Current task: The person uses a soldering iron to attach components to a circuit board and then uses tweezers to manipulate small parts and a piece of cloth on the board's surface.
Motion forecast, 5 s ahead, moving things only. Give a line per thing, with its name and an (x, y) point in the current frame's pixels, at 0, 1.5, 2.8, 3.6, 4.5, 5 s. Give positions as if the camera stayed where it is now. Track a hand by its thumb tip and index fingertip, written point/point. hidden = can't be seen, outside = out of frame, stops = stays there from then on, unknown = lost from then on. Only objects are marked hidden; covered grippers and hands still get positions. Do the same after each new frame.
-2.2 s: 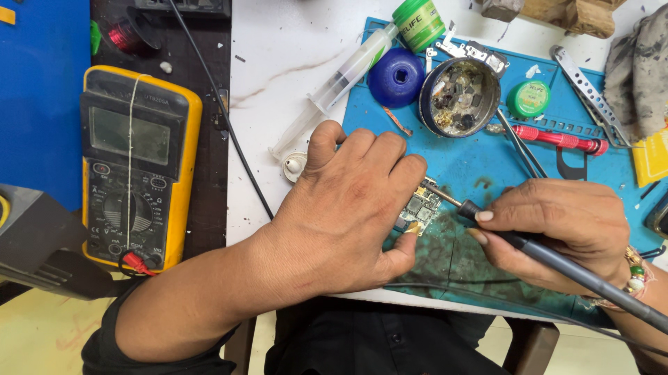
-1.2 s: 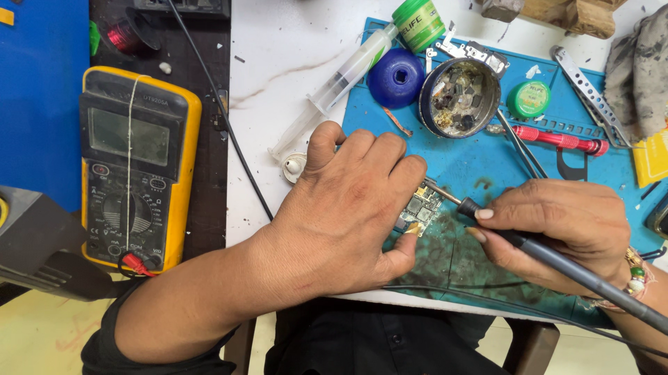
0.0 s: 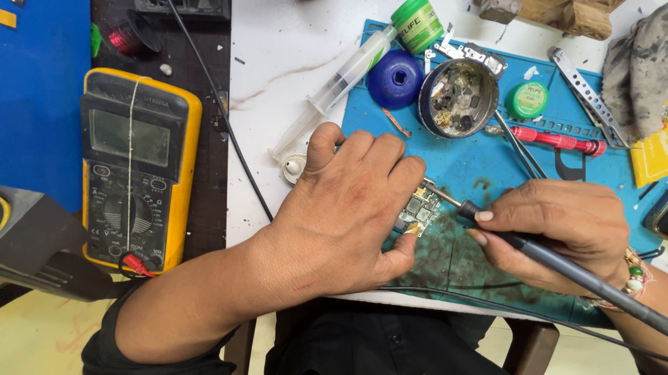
grey-handled soldering iron: (553, 260) (551, 262) (560, 259) (557, 259) (559, 267) (579, 257)
left hand: (408, 242)/(408, 173) (406, 240)/(407, 177) (406, 236)/(417, 188) (403, 235)/(413, 188) (403, 236)/(415, 190) (409, 235)/(412, 183)
right hand: (480, 230)/(487, 214) (478, 230)/(483, 213) (499, 231)/(512, 222) (497, 232)/(508, 222) (496, 234)/(508, 224) (524, 221)/(552, 205)

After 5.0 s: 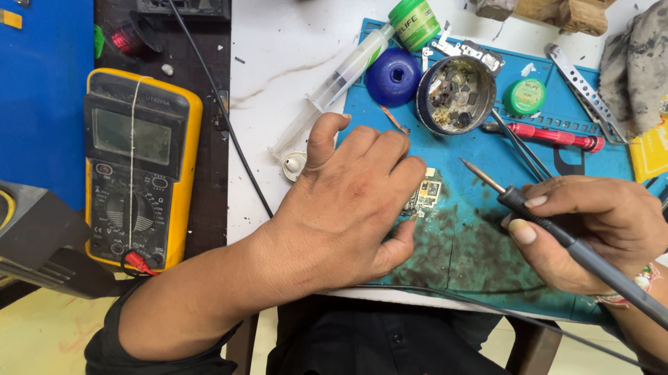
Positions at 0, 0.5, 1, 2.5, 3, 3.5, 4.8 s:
grey-handled soldering iron: (577, 248) (553, 262) (549, 259) (551, 260) (552, 261) (555, 263) (548, 259)
small green circuit board: (423, 194) (419, 199) (419, 201) (419, 201) (419, 201) (414, 208) (420, 208)
left hand: (409, 229)/(411, 178) (420, 229)/(407, 180) (419, 229)/(406, 185) (419, 231)/(406, 184) (420, 230)/(405, 185) (385, 248)/(411, 172) (407, 249)/(407, 172)
right hand: (522, 214)/(549, 198) (492, 236)/(498, 220) (485, 233)/(490, 217) (486, 230)/(491, 217) (485, 229)/(493, 217) (491, 231)/(505, 222) (482, 229)/(492, 214)

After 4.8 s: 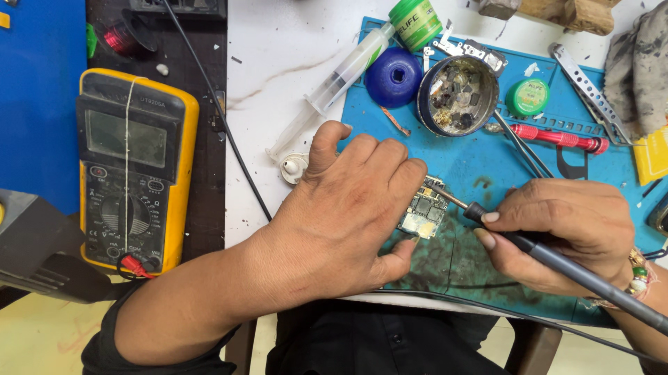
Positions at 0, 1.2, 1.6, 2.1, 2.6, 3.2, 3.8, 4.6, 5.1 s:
grey-handled soldering iron: (553, 260) (553, 260) (552, 258) (553, 258) (554, 260) (566, 272) (564, 345) hidden hidden
small green circuit board: (424, 208) (425, 208) (424, 209) (425, 209) (424, 209) (421, 224) (431, 204) stops
left hand: (410, 250)/(410, 172) (411, 247)/(410, 175) (411, 248)/(410, 176) (409, 248)/(410, 177) (409, 248)/(409, 178) (441, 232)/(451, 200) (513, 319)/(521, 307) outside unknown
right hand: (486, 229)/(497, 214) (484, 228)/(494, 214) (485, 225)/(495, 212) (484, 227)/(496, 214) (483, 227)/(493, 214) (504, 213)/(535, 209) (507, 353)/(519, 241) (452, 268)/(504, 213) (449, 276)/(482, 242)

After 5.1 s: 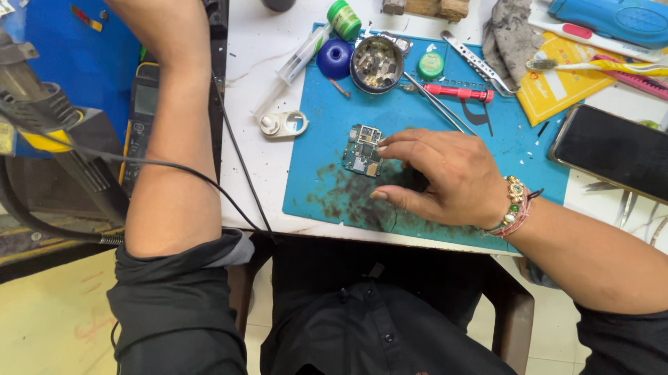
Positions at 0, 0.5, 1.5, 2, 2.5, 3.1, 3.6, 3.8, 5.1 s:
metal tweezers: (439, 104) (439, 104) (442, 115) (452, 131) (448, 151) (445, 152) stops
right hand: (378, 195)/(387, 155) (404, 146)/(417, 125) (420, 131)/(419, 114) (416, 134)/(420, 123) (419, 152)/(415, 137) (415, 155)/(409, 142) stops

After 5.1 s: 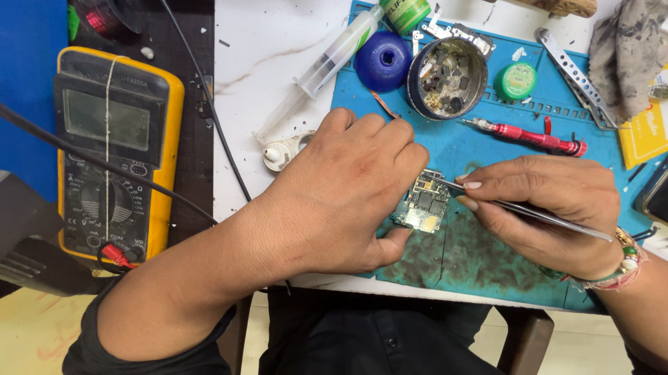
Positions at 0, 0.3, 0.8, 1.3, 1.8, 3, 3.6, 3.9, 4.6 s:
small green circuit board: (423, 202) (422, 202) (422, 201) (423, 201) (424, 201) (422, 189) stops
metal tweezers: (523, 210) (522, 209) (522, 209) (522, 209) (537, 208) stops
left hand: (397, 233)/(395, 177) (397, 232)/(396, 177) (398, 233)/(397, 177) (399, 233)/(398, 177) (395, 232)/(403, 176) (403, 222)/(413, 174) stops
right hand: (477, 203)/(473, 184) (477, 203)/(473, 184) (476, 201)/(472, 183) (477, 202)/(473, 183) (483, 195)/(488, 181) stops

